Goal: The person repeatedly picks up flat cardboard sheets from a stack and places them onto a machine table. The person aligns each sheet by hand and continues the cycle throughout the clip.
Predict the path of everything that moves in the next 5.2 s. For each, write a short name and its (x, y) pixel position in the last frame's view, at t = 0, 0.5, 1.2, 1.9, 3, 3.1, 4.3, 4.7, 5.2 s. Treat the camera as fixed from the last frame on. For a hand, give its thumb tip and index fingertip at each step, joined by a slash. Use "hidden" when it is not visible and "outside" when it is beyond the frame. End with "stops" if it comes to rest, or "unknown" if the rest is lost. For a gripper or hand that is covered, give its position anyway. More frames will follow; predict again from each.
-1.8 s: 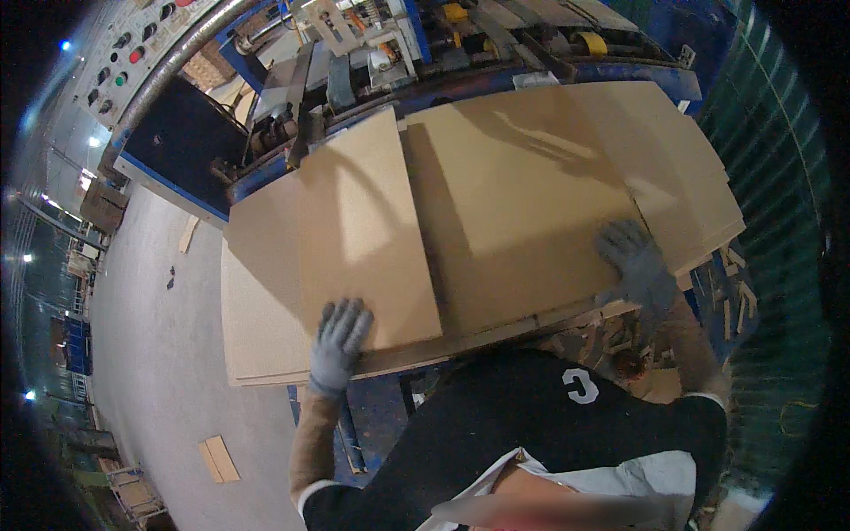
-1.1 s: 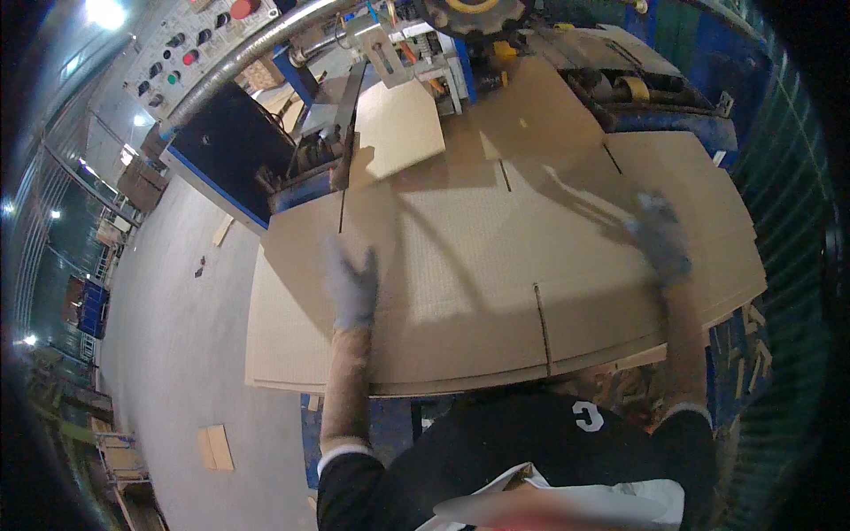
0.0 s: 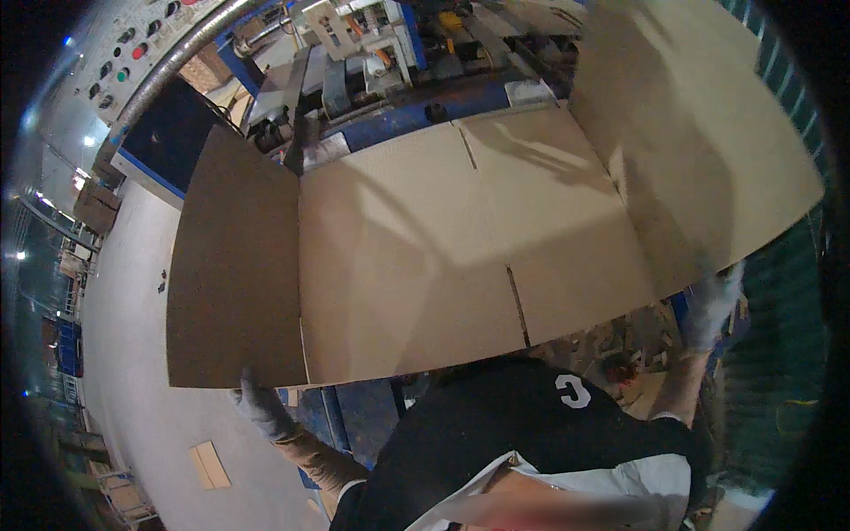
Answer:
slotted brown cardboard sheet: (465, 239) (462, 229) (439, 113) hidden hidden hidden hidden hidden hidden
slotted brown cardboard sheet: hidden (657, 182) (657, 182) (486, 213) (466, 229) (465, 227) (453, 204) (457, 184) (437, 112)
left hand: (250, 374)/(237, 360) (375, 334)/(387, 304) (350, 180)/(333, 153) (241, 336)/(224, 361) (368, 336)/(383, 303) (367, 332)/(382, 300) (339, 257)/(311, 229) (369, 297)/(352, 255) (360, 179)/(336, 151)
right hand: (703, 255)/(722, 232) (575, 307)/(565, 285) (530, 162)/(534, 132) (661, 227)/(692, 232) (595, 302)/(584, 277) (593, 298)/(582, 272) (595, 193)/(602, 164) (602, 255)/(602, 202) (567, 153)/(572, 130)

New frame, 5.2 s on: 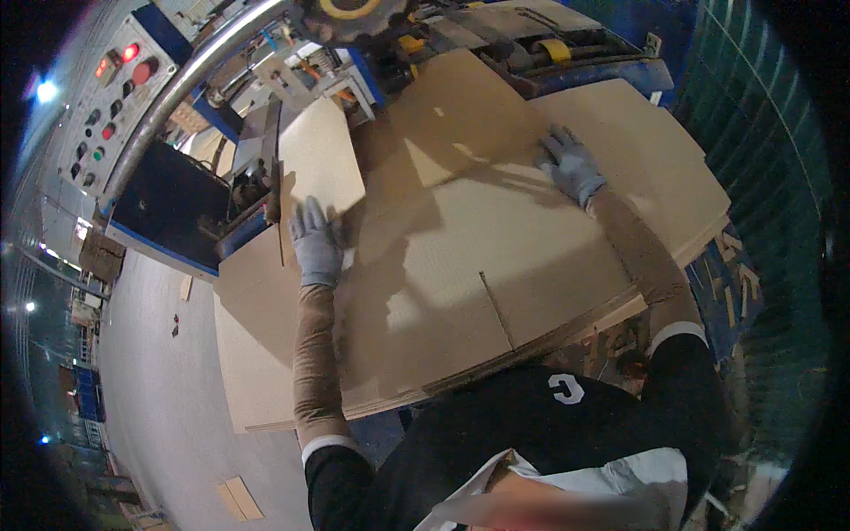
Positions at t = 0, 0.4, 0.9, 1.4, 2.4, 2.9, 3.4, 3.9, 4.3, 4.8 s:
slotted brown cardboard sheet: (412, 139) (407, 78) hidden hidden hidden hidden hidden hidden hidden hidden
slotted brown cardboard sheet: (458, 265) (458, 265) (407, 271) (425, 284) (411, 180) (430, 74) hidden hidden hidden hidden
slotted brown cardboard sheet: hidden hidden hidden hidden (450, 298) (464, 238) (443, 253) (408, 277) (403, 296) (435, 268)
left hand: (339, 225)/(312, 201) (255, 387)/(246, 407) (242, 387)/(233, 381) (237, 403)/(239, 389) (348, 268)/(335, 237) (265, 381)/(243, 391) (245, 426)/(238, 421) (237, 429)/(232, 425) (233, 403)/(231, 388) (371, 376)/(379, 349)
right hand: (546, 167)/(549, 140) (678, 231)/(685, 215) (712, 187)/(719, 171) (705, 206)/(705, 184) (498, 229)/(489, 187) (671, 206)/(692, 203) (702, 200)/(705, 190) (730, 120)/(718, 111) (664, 259)/(674, 223) (551, 347)/(536, 318)

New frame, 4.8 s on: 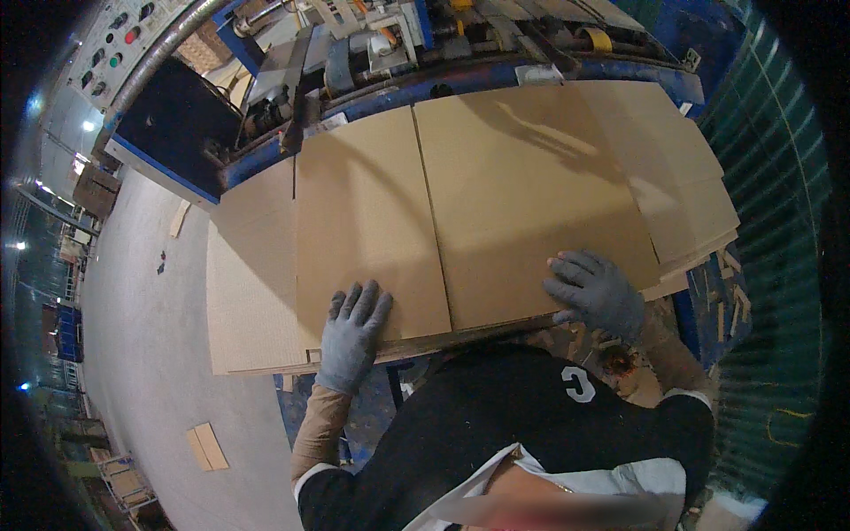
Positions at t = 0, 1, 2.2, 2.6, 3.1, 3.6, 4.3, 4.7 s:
slotted brown cardboard sheet: (465, 212) (456, 40) hidden hidden hidden hidden hidden hidden
slotted brown cardboard sheet: (671, 173) (671, 173) (469, 228) (466, 216) (445, 138) (431, 54) hidden hidden
slotted brown cardboard sheet: hidden hidden hidden (666, 176) (666, 176) (666, 176) (460, 216) (477, 230)
left hand: (373, 323)/(386, 295) (257, 288)/(230, 300) (237, 351)/(224, 338) (389, 320)/(408, 290) (371, 219)/(374, 181) (263, 281)/(228, 296) (211, 353)/(207, 343) (264, 350)/(248, 331)
right hand: (563, 317)/(554, 284) (640, 193)/(663, 179) (708, 235)/(717, 217) (592, 297)/(578, 279) (564, 194)/(561, 153) (665, 195)/(682, 182) (733, 199)/(734, 194) (683, 254)/(690, 232)

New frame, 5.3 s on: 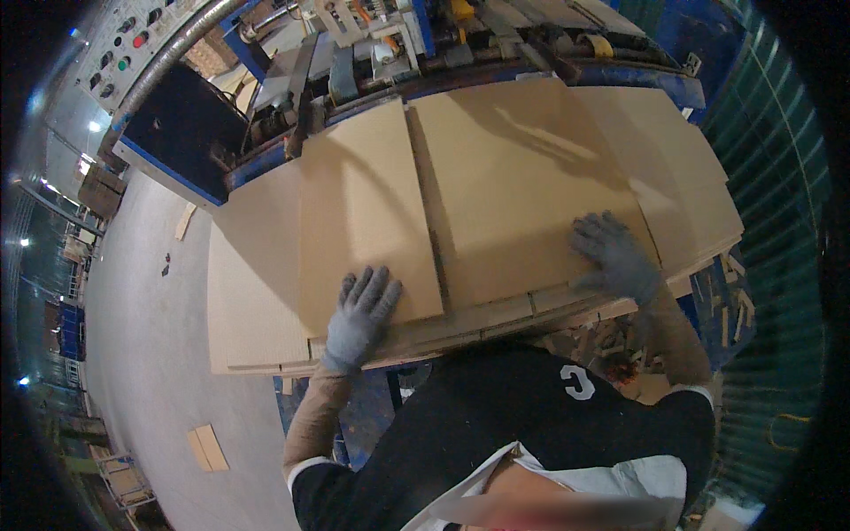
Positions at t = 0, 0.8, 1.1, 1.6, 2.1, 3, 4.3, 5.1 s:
slotted brown cardboard sheet: (465, 206) (453, 100) (470, 42) hidden hidden hidden hidden hidden
slotted brown cardboard sheet: (671, 179) (671, 179) (504, 202) (477, 213) (472, 236) (461, 172) hidden hidden
slotted brown cardboard sheet: hidden hidden hidden hidden (698, 199) (698, 199) (474, 200) (480, 227)
left hand: (381, 310)/(395, 280) (311, 229)/(274, 221) (262, 322)/(236, 338) (209, 345)/(195, 348) (258, 346)/(247, 331) (357, 267)/(357, 230) (185, 372)/(178, 359) (329, 342)/(324, 313)
right hand: (577, 283)/(576, 238) (583, 162)/(597, 140) (679, 228)/(703, 225) (730, 192)/(738, 182) (664, 282)/(674, 260) (558, 260)/(559, 210) (700, 216)/(712, 205) (621, 307)/(618, 286)

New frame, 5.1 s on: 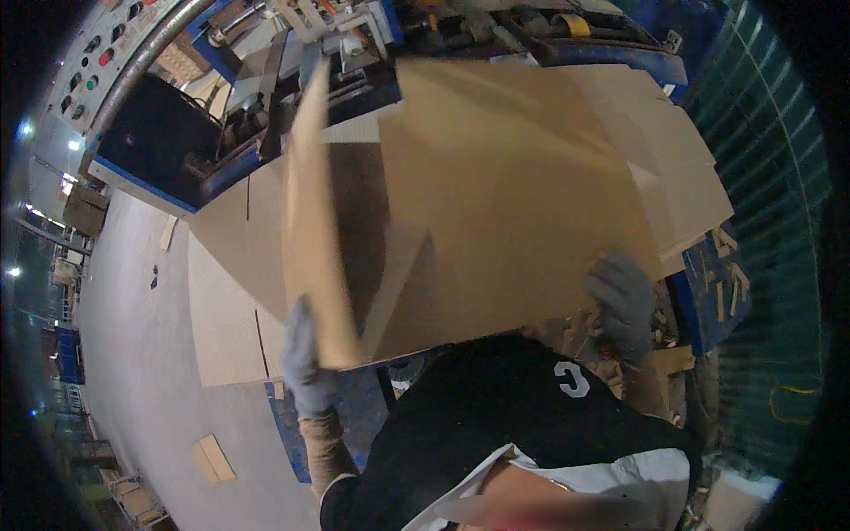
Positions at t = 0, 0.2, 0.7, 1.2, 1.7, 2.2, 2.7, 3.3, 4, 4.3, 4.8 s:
slotted brown cardboard sheet: (458, 219) (448, 207) (434, 181) (421, 141) (403, 57) hidden hidden hidden hidden hidden hidden
slotted brown cardboard sheet: (239, 279) (239, 279) (239, 279) (239, 279) (239, 279) (413, 215) (404, 204) (439, 211) (409, 110) (402, 68) hidden
slotted brown cardboard sheet: hidden hidden hidden hidden hidden hidden hidden (659, 154) (659, 154) (659, 154) (435, 212)
left hand: (316, 345)/(308, 317) (364, 333)/(379, 301) (355, 319)/(363, 277) (334, 253)/(325, 214) (328, 200)/(291, 179) (241, 348)/(231, 368) (207, 366)/(210, 354) (349, 342)/(358, 306) (328, 207)/(308, 171) (331, 192)/(302, 161) (244, 343)/(229, 358)
right hand: (611, 291)/(607, 271) (586, 284)/(573, 270) (577, 231)/(576, 193) (561, 215)/(553, 167) (564, 137)/(564, 116) (680, 216)/(689, 208) (723, 161)/(724, 147) (552, 302)/(538, 288) (521, 167)/(519, 123) (523, 138)/(523, 110) (669, 209)/(686, 204)

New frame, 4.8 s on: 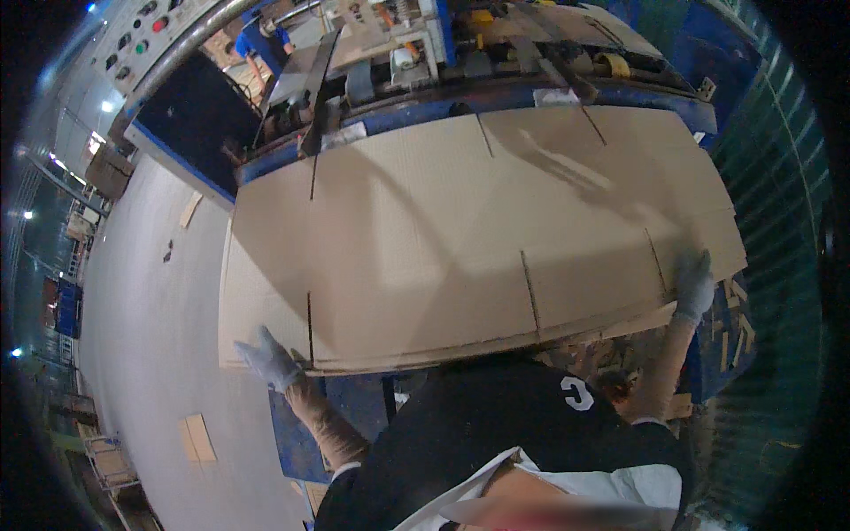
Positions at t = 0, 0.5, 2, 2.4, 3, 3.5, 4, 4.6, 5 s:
slotted brown cardboard sheet: (465, 232) (476, 233) (468, 197) (455, 203) (457, 201) (460, 198) (472, 199) (477, 163) (477, 96)
left hand: (256, 331)/(237, 344) (252, 341)/(239, 328) (372, 295)/(388, 268) (370, 299)/(388, 269) (316, 189)/(310, 206) (321, 189)/(309, 209) (390, 286)/(369, 244) (353, 247)/(362, 221) (357, 180)/(341, 157)
right hand: (685, 256)/(702, 252) (735, 243)/(734, 232) (471, 245)/(467, 208) (452, 222)/(440, 201) (420, 164)/(426, 177) (426, 175)/(436, 181) (602, 291)/(613, 238) (596, 243)/(595, 209) (566, 144)/(566, 125)

